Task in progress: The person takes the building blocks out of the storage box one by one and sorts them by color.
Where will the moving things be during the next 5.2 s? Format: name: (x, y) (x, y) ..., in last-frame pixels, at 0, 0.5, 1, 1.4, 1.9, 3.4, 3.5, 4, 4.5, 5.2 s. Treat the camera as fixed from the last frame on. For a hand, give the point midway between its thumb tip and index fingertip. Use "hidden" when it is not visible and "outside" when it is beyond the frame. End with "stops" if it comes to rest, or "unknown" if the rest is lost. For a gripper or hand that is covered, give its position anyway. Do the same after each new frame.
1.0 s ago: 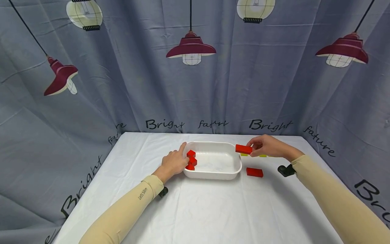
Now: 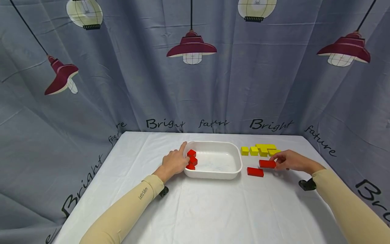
flat red rectangular block: (268, 164) (275, 170) stops
right hand: (276, 166) (284, 172) (285, 172) (278, 163) (261, 156) (212, 154) (211, 154) (204, 155) (200, 159) (200, 162)

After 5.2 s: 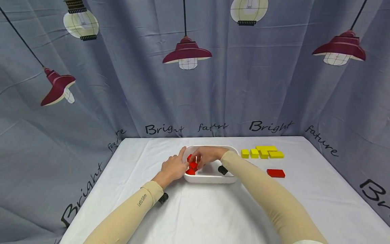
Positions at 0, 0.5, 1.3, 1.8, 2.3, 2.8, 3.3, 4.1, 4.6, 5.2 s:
red cube block: (193, 166) (197, 167) (208, 162) (221, 157) (238, 155) (257, 156) (276, 163) (285, 168) stops
right hand: (199, 166) (202, 168) (214, 161) (226, 156) (244, 155) (263, 158) (281, 164) (292, 170) (292, 170) (283, 159)

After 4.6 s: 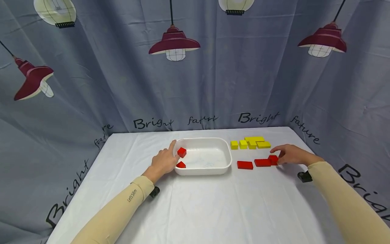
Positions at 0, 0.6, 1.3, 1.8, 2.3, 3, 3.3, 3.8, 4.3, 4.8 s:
right hand: (279, 160) (270, 150) (239, 145) (221, 144) (205, 145) (196, 146) (193, 149) (189, 151) (185, 154) (187, 155)

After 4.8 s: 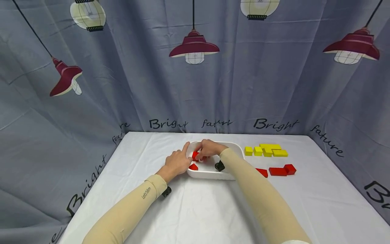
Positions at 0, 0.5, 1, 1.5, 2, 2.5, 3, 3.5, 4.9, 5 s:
red cube block: (196, 156) (201, 155) (211, 152) (223, 155) (235, 162) (248, 167) (258, 172) (260, 176) (257, 174) (257, 174)
right hand: (200, 157) (205, 155) (215, 152) (227, 155) (239, 162) (252, 167) (262, 172) (264, 176) (258, 164) (255, 163)

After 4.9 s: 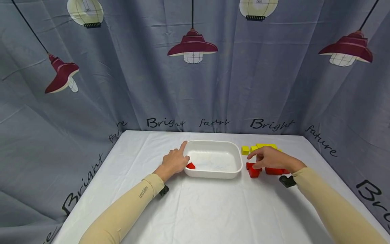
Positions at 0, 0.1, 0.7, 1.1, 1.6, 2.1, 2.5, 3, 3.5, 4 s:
right hand: (255, 164) (252, 162) (239, 155) (228, 151) (216, 151) (208, 154) (202, 158) (198, 163) stops

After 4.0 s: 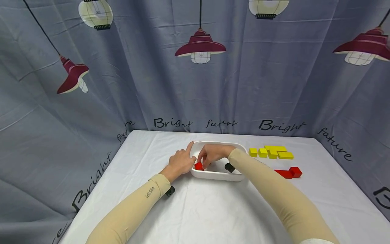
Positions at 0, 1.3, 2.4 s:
red cube block: (199, 167) (230, 157) (273, 174)
right hand: (206, 167) (238, 157) (281, 175)

